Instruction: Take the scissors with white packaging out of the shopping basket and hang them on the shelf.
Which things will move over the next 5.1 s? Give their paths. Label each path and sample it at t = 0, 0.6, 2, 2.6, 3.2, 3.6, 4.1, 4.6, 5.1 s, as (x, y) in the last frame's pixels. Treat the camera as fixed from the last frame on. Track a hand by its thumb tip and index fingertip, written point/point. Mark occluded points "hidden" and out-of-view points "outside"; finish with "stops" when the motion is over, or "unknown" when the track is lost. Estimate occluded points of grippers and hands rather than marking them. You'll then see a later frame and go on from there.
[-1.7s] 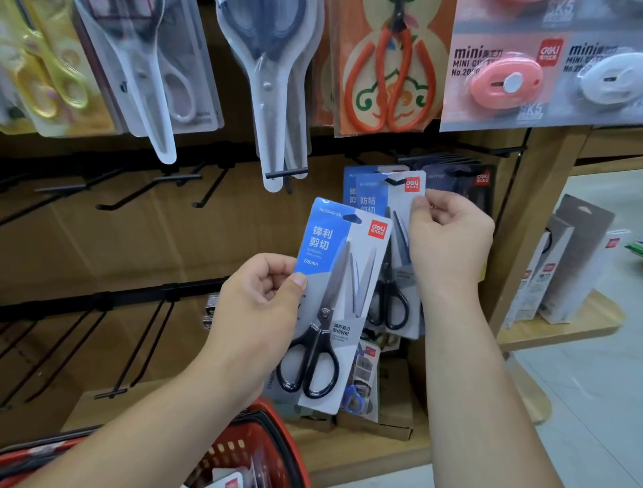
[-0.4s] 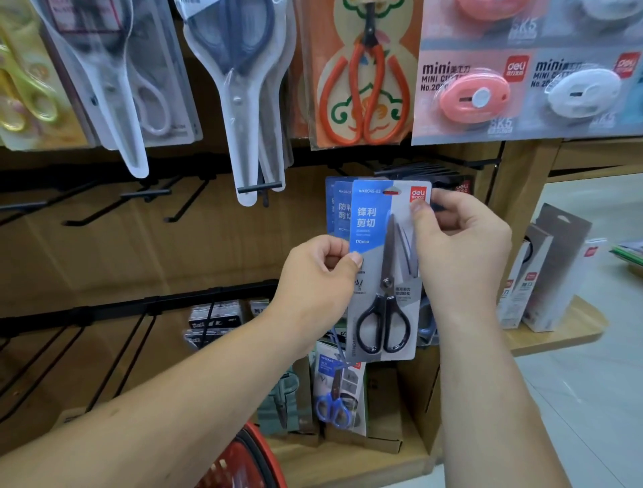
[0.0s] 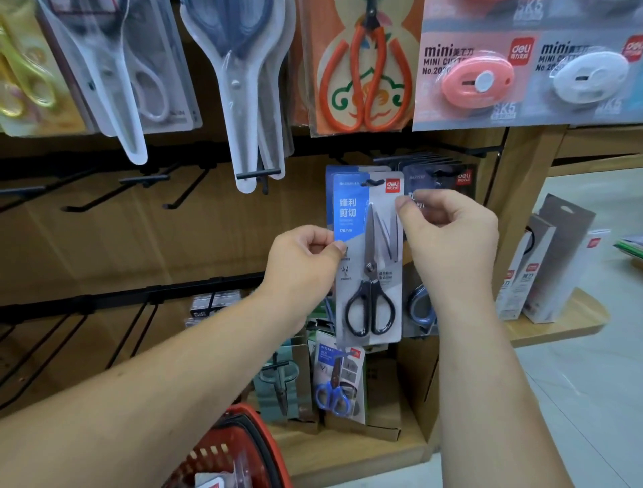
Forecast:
white-carded black scissors pack: (368, 260) (361, 228) hidden hidden (379, 235) stops
left hand: (338, 242)/(341, 247) (313, 266)/(312, 256) outside outside outside outside outside outside outside
right hand: (404, 198)/(409, 194) (345, 252)/(367, 212) outside outside/(96, 467) outside outside/(82, 478) outside/(84, 470) outside/(67, 472) outside/(92, 455)

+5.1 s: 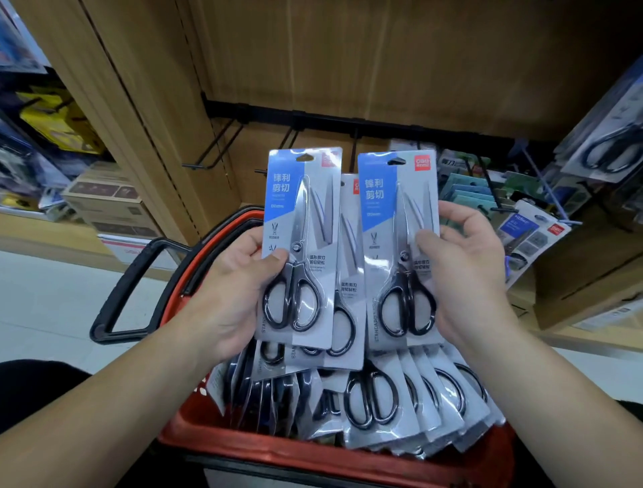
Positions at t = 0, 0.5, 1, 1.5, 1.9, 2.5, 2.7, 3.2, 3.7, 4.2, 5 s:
white-carded black scissors pack: (401, 252) (390, 252) (616, 204) outside outside outside outside hidden hidden hidden hidden
white-carded black scissors pack: (299, 249) (308, 258) (462, 177) outside outside outside outside outside outside outside outside
white-carded black scissors pack: (344, 282) (346, 327) (485, 239) outside outside outside outside outside outside outside hidden
left hand: (285, 254)/(294, 235) (294, 262)/(283, 202) (428, 175)/(429, 98) (621, 121)/(637, 43) (632, 140)/outside (630, 128)/(642, 53) (638, 118)/outside outside outside outside outside
right hand: (417, 241)/(426, 210) (412, 231)/(427, 177) outside outside outside outside outside outside outside outside outside

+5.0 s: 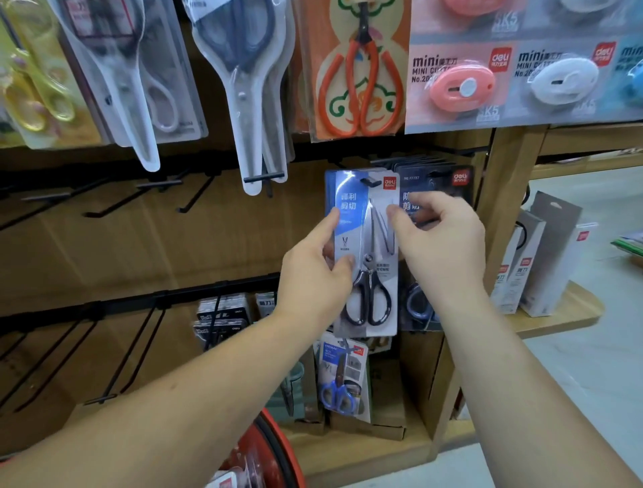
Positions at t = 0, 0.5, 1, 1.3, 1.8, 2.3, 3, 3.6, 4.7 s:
white-carded black scissors pack: (366, 254) (358, 234) (353, 244) stops
left hand: (347, 253)/(332, 205) (311, 272)/(306, 233) (157, 448)/(176, 380) outside outside outside outside outside outside
right hand: (396, 203)/(405, 196) (342, 257)/(367, 216) (184, 354)/(209, 344) outside outside outside/(124, 487) outside/(121, 439) outside (130, 433)/(146, 380)

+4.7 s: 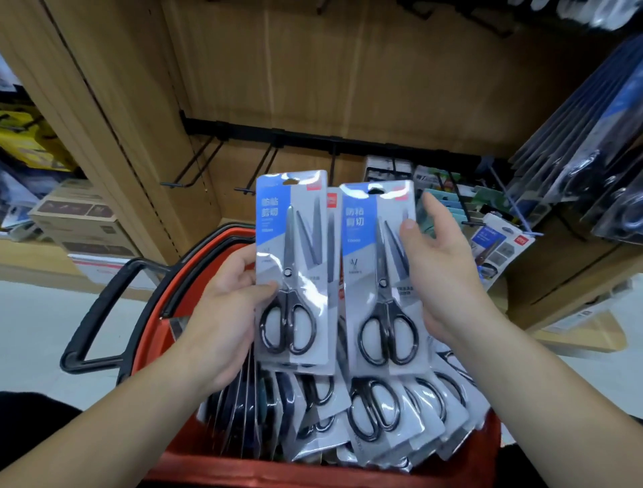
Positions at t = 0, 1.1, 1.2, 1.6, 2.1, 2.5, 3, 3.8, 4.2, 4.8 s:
white-carded non-stick scissors pack: (291, 270) (600, 168) (601, 167) (592, 153) (601, 151) (642, 149) outside outside outside outside
white-carded non-stick scissors pack: (332, 282) (608, 199) (608, 198) (589, 189) (598, 185) outside outside outside hidden hidden
white-carded non-stick scissors pack: (385, 279) outside outside (630, 120) (625, 121) outside hidden hidden hidden hidden
left hand: (275, 284)/(286, 249) (526, 177)/(561, 145) (524, 178)/(559, 146) (513, 168)/(548, 134) (520, 166)/(549, 132) (559, 163)/(578, 133) (582, 135)/(587, 136) (606, 152)/(613, 148) (618, 143)/(620, 140) (573, 139)/(566, 130)
right hand: (411, 225)/(417, 192) (622, 125)/outside (612, 123)/outside (611, 115)/outside (594, 123)/outside outside outside outside outside (581, 146)/outside

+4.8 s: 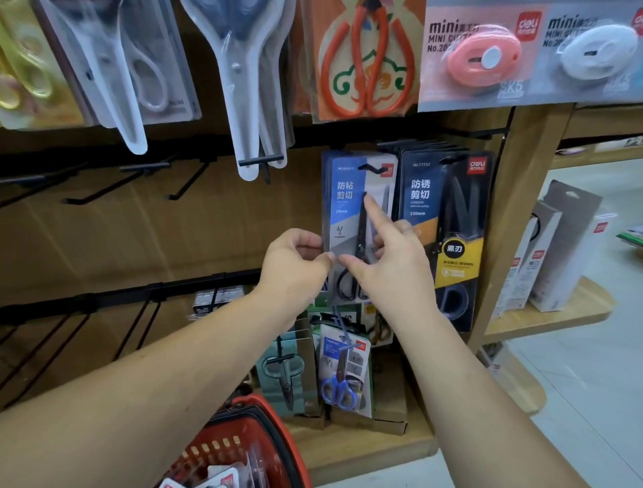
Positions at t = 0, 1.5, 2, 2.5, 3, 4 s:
white-carded non-stick scissors pack: (360, 229) (334, 245) stops
left hand: (331, 250)/(322, 243) outside outside outside outside outside
right hand: (340, 254)/(372, 191) outside outside outside outside outside

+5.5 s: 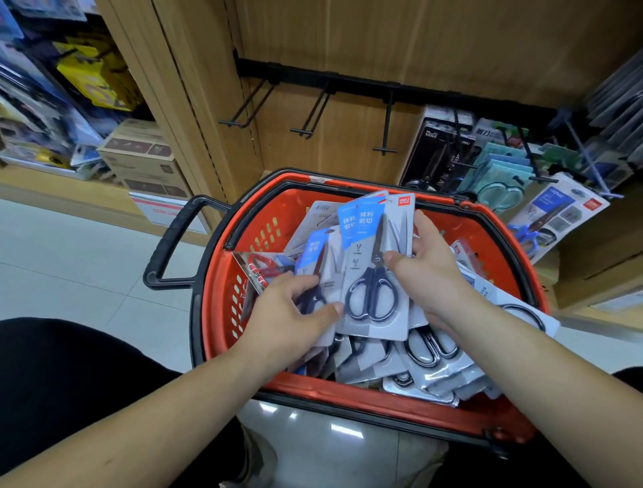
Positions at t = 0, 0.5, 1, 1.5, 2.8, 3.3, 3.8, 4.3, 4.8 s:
white-carded navy scissors pack: (360, 206) (374, 168) hidden hidden outside outside outside outside outside
white-carded navy scissors pack: (377, 269) (395, 257) (431, 225) (465, 220) (622, 132) (617, 140) (629, 146) (632, 143) outside
white-carded navy scissors pack: (316, 282) (317, 260) (376, 225) (417, 199) (591, 92) (580, 104) (589, 108) (596, 103) (617, 91)
left hand: (341, 305)/(327, 289) (308, 259)/(314, 249) (360, 252)/(356, 229) (406, 197)/(410, 163) (567, 95)/(597, 50) (545, 114)/(591, 63) (549, 116)/(604, 67) (558, 111)/(616, 68) (581, 95)/(634, 53)
right hand: (390, 259)/(384, 218) (403, 241)/(422, 181) (402, 213)/(445, 159) (483, 192)/(499, 145) outside outside outside outside outside

